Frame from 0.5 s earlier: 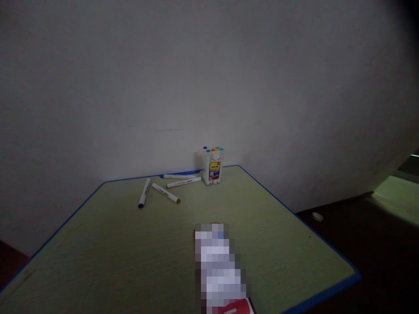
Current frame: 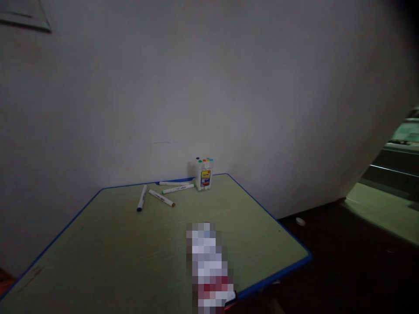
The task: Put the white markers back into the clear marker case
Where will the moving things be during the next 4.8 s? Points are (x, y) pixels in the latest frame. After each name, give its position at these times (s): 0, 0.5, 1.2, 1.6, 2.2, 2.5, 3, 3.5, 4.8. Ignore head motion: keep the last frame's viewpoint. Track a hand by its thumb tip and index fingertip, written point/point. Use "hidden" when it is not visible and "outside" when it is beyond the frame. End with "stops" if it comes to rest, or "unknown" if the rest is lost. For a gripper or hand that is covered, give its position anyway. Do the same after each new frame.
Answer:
clear plastic marker case: (204, 174) (204, 174) (204, 174) (204, 174) (203, 176) (203, 177) (169, 191) (153, 229) (114, 208)
white marker with green ends: (178, 188) (178, 188) (178, 188) (174, 189) (207, 153) (208, 161) (174, 162) (148, 159) (183, 200)
white marker with purple ends: (198, 172) (198, 172) (198, 172) (198, 172) hidden hidden hidden (144, 233) (169, 198)

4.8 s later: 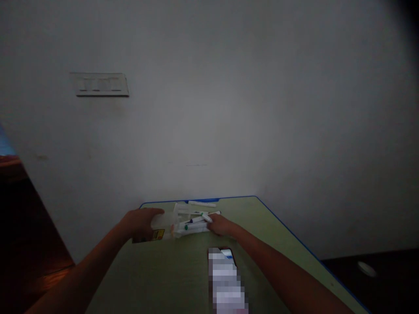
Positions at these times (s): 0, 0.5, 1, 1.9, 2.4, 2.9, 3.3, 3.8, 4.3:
clear plastic marker case: (156, 224) (145, 236) (155, 226) (166, 235) (168, 238) (168, 234) (169, 234) (170, 235) (170, 238)
white marker with green ends: (212, 222) (211, 225) (210, 219) (180, 192) (158, 232) (157, 234) (158, 234) (158, 235) (160, 241)
white marker with yellow ends: hidden (194, 258) (194, 258) (194, 258) (194, 258) (194, 258) (196, 258) (170, 195) (163, 229)
left hand: (150, 235)/(161, 211) (138, 246)/(145, 221) (157, 238)/(151, 216) (169, 251)/(161, 226) stops
right hand: (205, 227)/(207, 229) (212, 227)/(208, 223) (207, 219)/(208, 219) (171, 183)/(174, 190) (156, 211)/(155, 212) (189, 230)/(179, 211) (186, 275)/(181, 273) (173, 179)/(174, 179) (160, 219)/(156, 215)

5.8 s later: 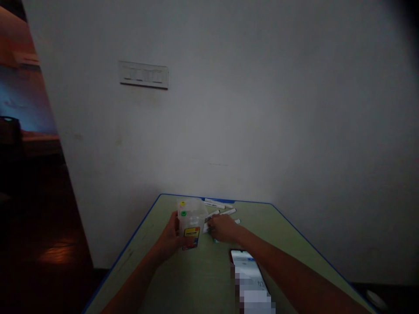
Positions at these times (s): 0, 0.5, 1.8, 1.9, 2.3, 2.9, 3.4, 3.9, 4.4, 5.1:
white marker with orange ends: (215, 225) (219, 213) (209, 188) (215, 184) (212, 190) (192, 189) (186, 217) (186, 224) stops
white marker with light blue ends: (233, 239) (233, 239) (233, 239) (233, 239) (233, 239) (233, 239) (233, 239) (233, 239) (234, 238) (214, 190)
right hand: (215, 233)/(211, 230) (217, 215)/(215, 216) (214, 174)/(218, 171) (213, 185)/(215, 177) (211, 188)/(211, 184) (192, 182)/(195, 182) (183, 206)/(185, 210) (188, 202)/(189, 207) (241, 239)/(233, 239) (221, 188)/(219, 191)

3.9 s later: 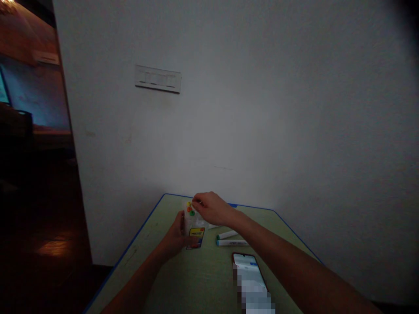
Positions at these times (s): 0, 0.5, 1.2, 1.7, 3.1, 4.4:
clear plastic marker case: (196, 228) (196, 226) (196, 226) (196, 227) (212, 221) (216, 225)
white marker with green ends: (192, 229) (193, 229) (192, 229) (191, 229) (207, 224) (209, 227)
white marker with yellow ends: (191, 219) (190, 219) (190, 219) (191, 219) (207, 215) (209, 216)
white marker with orange ends: (191, 224) (190, 224) (190, 224) (191, 224) (206, 219) (209, 221)
white marker with light blue ends: (236, 242) (236, 242) (223, 192) (198, 203) (224, 218) hidden
white marker with teal ends: (232, 233) (232, 233) (232, 233) (232, 233) (232, 233) (220, 203)
left hand: (200, 240)/(191, 215) (201, 241)/(192, 215) (200, 241)/(192, 215) (200, 240)/(192, 215) (219, 235)/(211, 215) (220, 241)/(211, 215)
right hand: (195, 202)/(194, 207) (243, 243)/(235, 243) (228, 191)/(226, 194) (197, 197)/(194, 198) (256, 233)/(249, 226) (216, 198)/(215, 197)

